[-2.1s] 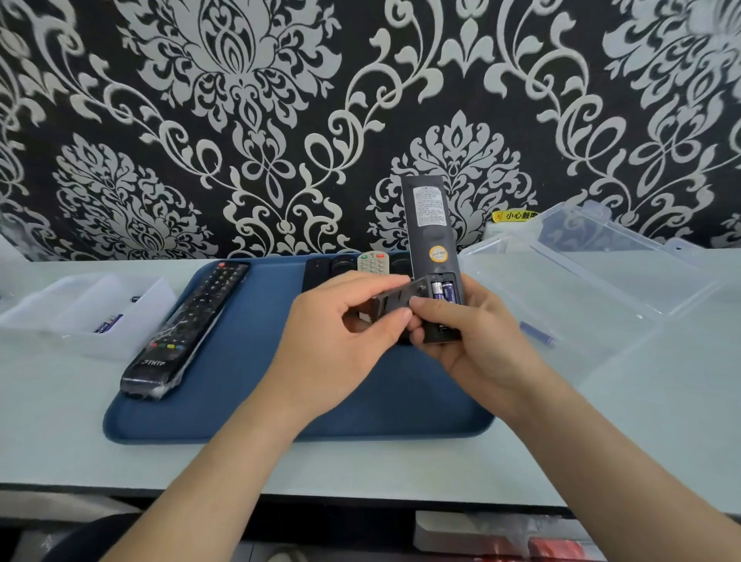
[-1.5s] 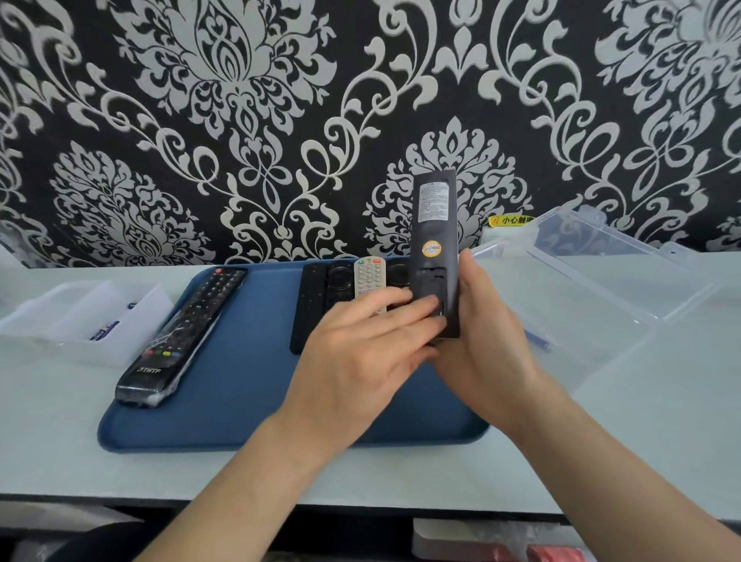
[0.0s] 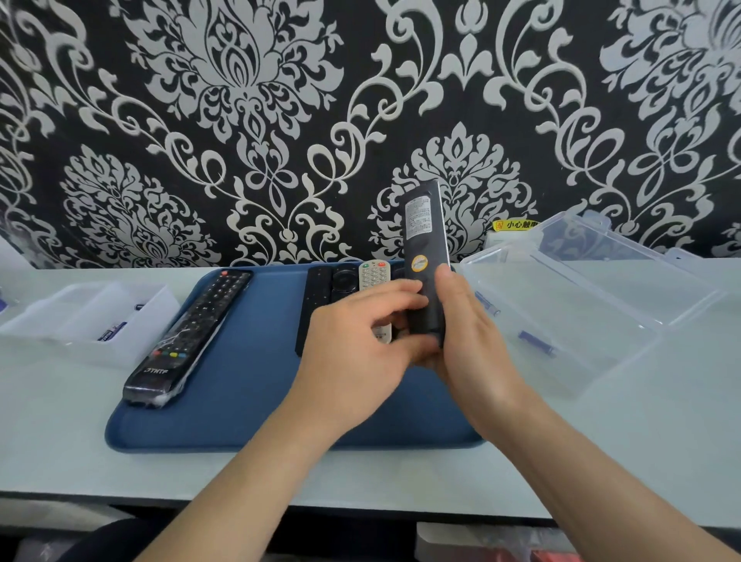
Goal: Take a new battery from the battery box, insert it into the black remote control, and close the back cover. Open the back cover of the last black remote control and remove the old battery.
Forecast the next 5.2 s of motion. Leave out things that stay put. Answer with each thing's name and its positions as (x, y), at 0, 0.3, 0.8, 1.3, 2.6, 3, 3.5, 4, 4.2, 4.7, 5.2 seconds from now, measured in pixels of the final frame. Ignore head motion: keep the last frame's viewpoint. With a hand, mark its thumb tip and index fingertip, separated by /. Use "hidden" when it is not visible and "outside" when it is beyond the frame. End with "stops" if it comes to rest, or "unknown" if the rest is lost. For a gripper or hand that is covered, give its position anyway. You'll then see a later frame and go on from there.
remote with white face and black back: (426, 262) (369, 262) (263, 295) (280, 306) (277, 311) stops
black remote in plastic wrap: (191, 335) (191, 335) (191, 335) (191, 335) (390, 268) (401, 267) (387, 269) (418, 262) (415, 268) (407, 273) (401, 267)
long black battery cover: hidden hidden hidden hidden (393, 297) (407, 300) (392, 300) (354, 312) (340, 395) (339, 418) (339, 418)
purple battery: hidden hidden hidden hidden hidden hidden hidden (423, 306) (421, 310) (409, 315) (404, 316)
purple battery: hidden hidden hidden hidden hidden hidden hidden (435, 304) (432, 308) (419, 313) (414, 315)
left hand: (421, 321)/(424, 292) (388, 291)/(385, 288) (246, 288)/(250, 275) (273, 303)/(279, 294) (364, 264)/(379, 247) (408, 298)/(404, 269) (407, 295)/(401, 271) (367, 285)/(369, 271) (371, 371)/(387, 364) (402, 316)/(399, 301) (407, 326)/(408, 299)
right hand: (431, 265)/(401, 276) (393, 315)/(382, 271) (356, 353)/(341, 326) (282, 348)/(287, 319) (392, 269)/(356, 282) (423, 258)/(385, 275) (411, 266)/(393, 298) (435, 256)/(407, 271) (435, 262)/(404, 274) (430, 263)/(386, 282) (428, 256)/(381, 291)

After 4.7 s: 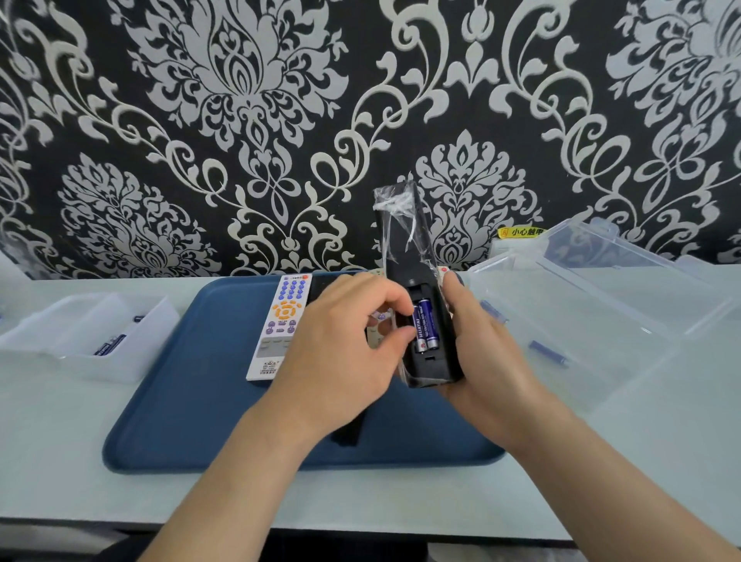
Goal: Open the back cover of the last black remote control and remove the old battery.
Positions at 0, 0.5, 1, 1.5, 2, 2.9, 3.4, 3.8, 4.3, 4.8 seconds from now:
black remote in plastic wrap: (417, 284) (411, 278) (413, 277) (403, 281) (475, 290) (479, 401) (470, 416) (469, 417) (473, 415) (467, 427)
purple battery: (419, 327) (415, 328) (419, 326) (433, 320) (491, 273) (467, 312) (455, 333) (453, 338) (452, 333) (448, 348)
purple battery: (430, 324) (426, 327) (429, 324) (444, 314) (479, 271) (454, 321) (445, 346) (442, 342) stops
left hand: (413, 328)/(410, 313) (418, 339)/(420, 310) (424, 329)/(422, 313) (439, 329)/(437, 282) (516, 355)/(483, 289) (458, 339)/(448, 304) (442, 321)/(441, 309) (430, 316)/(438, 310) (458, 355)/(464, 308) (448, 331)/(446, 310)
right hand: (441, 273)/(396, 293) (438, 266)/(391, 302) (436, 265)/(397, 306) (427, 270)/(407, 306) (522, 193)/(461, 212) (465, 217)/(412, 269) (448, 241)/(433, 312) (446, 247)/(426, 307) (455, 244)/(423, 303) (446, 256)/(416, 315)

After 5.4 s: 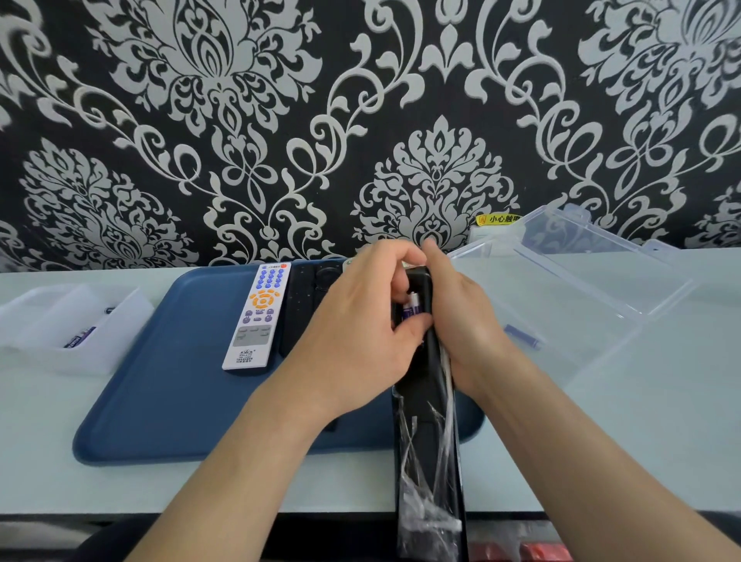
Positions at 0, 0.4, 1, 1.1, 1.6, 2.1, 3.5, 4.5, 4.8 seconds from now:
black remote in plastic wrap: (425, 406) (425, 397) (393, 280) (350, 286) (366, 242) (362, 244) (357, 248) (408, 205) (391, 195)
purple battery: (418, 327) (419, 329) (442, 255) (403, 285) (383, 278) (379, 281) (386, 299) (398, 264) (388, 269)
left hand: (425, 313)/(425, 266) (422, 299)/(422, 282) (337, 312)/(335, 270) (270, 308)/(292, 253) (366, 270)/(374, 273) (381, 299)/(378, 260) (369, 288)/(385, 283) (399, 266)/(403, 234) (386, 250)/(390, 244)
right hand: (423, 241)/(393, 289) (423, 236)/(399, 283) (457, 215)/(450, 221) (416, 277)/(400, 270) (363, 291)/(344, 275) (384, 275)/(349, 261) (387, 263)/(358, 290) (397, 263)/(377, 242) (384, 248)/(361, 238)

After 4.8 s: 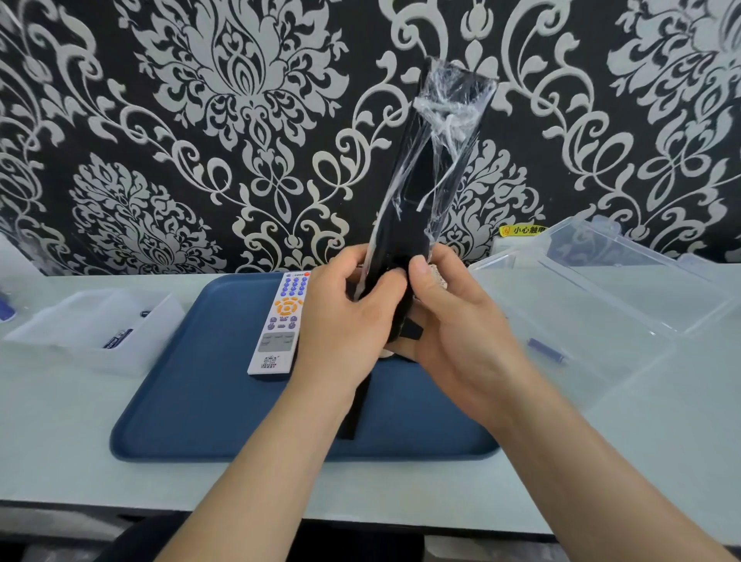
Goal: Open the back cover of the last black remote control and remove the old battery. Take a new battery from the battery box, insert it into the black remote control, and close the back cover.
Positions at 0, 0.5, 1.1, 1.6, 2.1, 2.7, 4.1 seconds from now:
black remote in plastic wrap: (415, 209) (409, 202) (378, 220) (413, 223) (382, 227) (426, 233) (178, 258)
purple battery: (410, 281) (394, 289) (400, 288) (405, 288) (391, 291) (377, 295) hidden
left hand: (408, 262)/(412, 256) (397, 269)/(407, 254) (385, 290)/(388, 279) (397, 281)/(393, 253) (391, 292)/(387, 277) (394, 293)/(390, 259) (173, 248)/(200, 259)
right hand: (407, 260)/(384, 250) (400, 271)/(381, 240) (390, 296)/(374, 259) (410, 290)/(398, 250) (400, 304)/(382, 261) (405, 312)/(404, 262) (178, 272)/(172, 274)

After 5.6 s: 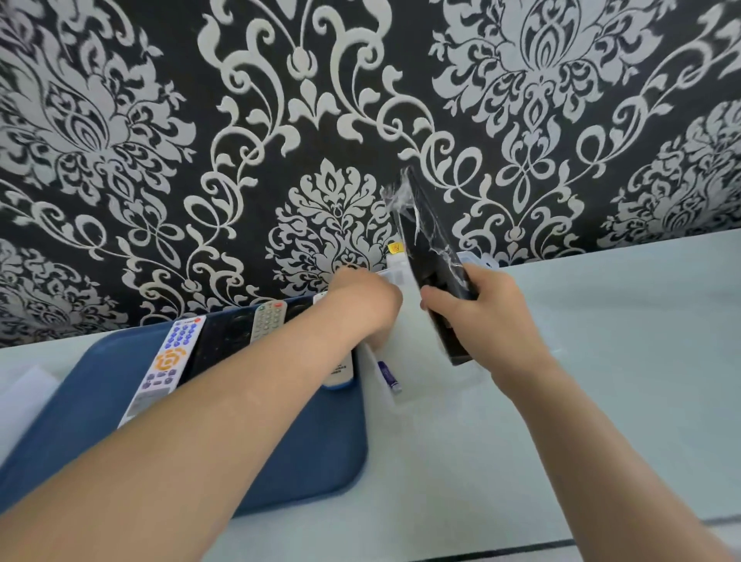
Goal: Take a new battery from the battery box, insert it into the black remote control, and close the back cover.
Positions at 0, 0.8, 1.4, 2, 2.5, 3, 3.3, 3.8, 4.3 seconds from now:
black remote in plastic wrap: (433, 267) (454, 254) (406, 247) (286, 292) (289, 302) (256, 305) (253, 299) (263, 299) (284, 289)
purple battery: (389, 377) (421, 370) (312, 323) (241, 331) (185, 338) (170, 351) (187, 363) (215, 360) (259, 333)
left hand: (373, 329)/(373, 315) (415, 365)/(412, 355) (336, 286)/(343, 290) (261, 317)/(270, 342) (213, 336)/(238, 314) (232, 328)/(220, 302) (251, 333)/(233, 321) (259, 340)/(257, 307) (241, 329)/(266, 297)
right hand: (424, 291)/(437, 302) (423, 289)/(437, 274) (369, 255)/(365, 258) (275, 292)/(264, 301) (286, 293)/(265, 315) (274, 293)/(236, 329) (255, 287)/(247, 288) (270, 292)/(251, 291) (273, 290)/(252, 294)

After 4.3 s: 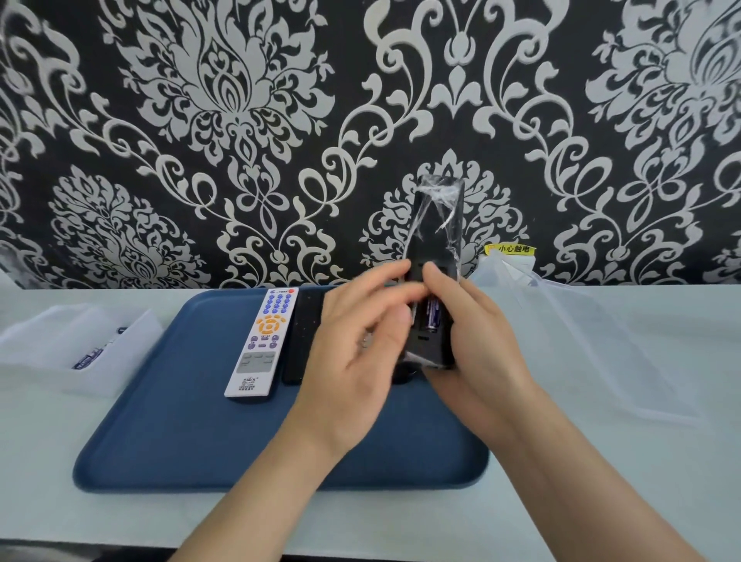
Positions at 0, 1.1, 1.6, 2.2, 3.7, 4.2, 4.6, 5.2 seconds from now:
black remote in plastic wrap: (433, 272) (421, 270) (412, 268) (424, 266) (400, 294) (396, 310) (387, 305) (422, 290)
long black battery cover: (323, 442) (323, 442) (323, 442) (323, 442) (323, 442) (319, 436) (308, 338) (324, 348)
purple battery: (433, 312) (434, 319) (426, 318) (430, 314) (403, 344) (406, 350) (407, 346) (432, 335)
purple battery: hidden (385, 290) (399, 301) (415, 317) (393, 342) (394, 353) (395, 347) (421, 338)
left hand: (414, 304)/(432, 276) (369, 283)/(376, 265) (393, 292)/(399, 273) (418, 330)/(423, 304) (386, 367)/(367, 332) (345, 460)/(351, 392) (322, 315)/(322, 298) (362, 351)/(374, 311)
right hand: (423, 272)/(397, 273) (412, 299)/(391, 285) (422, 263)/(391, 279) (440, 261)/(405, 279) (393, 322)/(384, 294) (400, 307)/(382, 308) (369, 329)/(362, 303) (394, 303)/(402, 287)

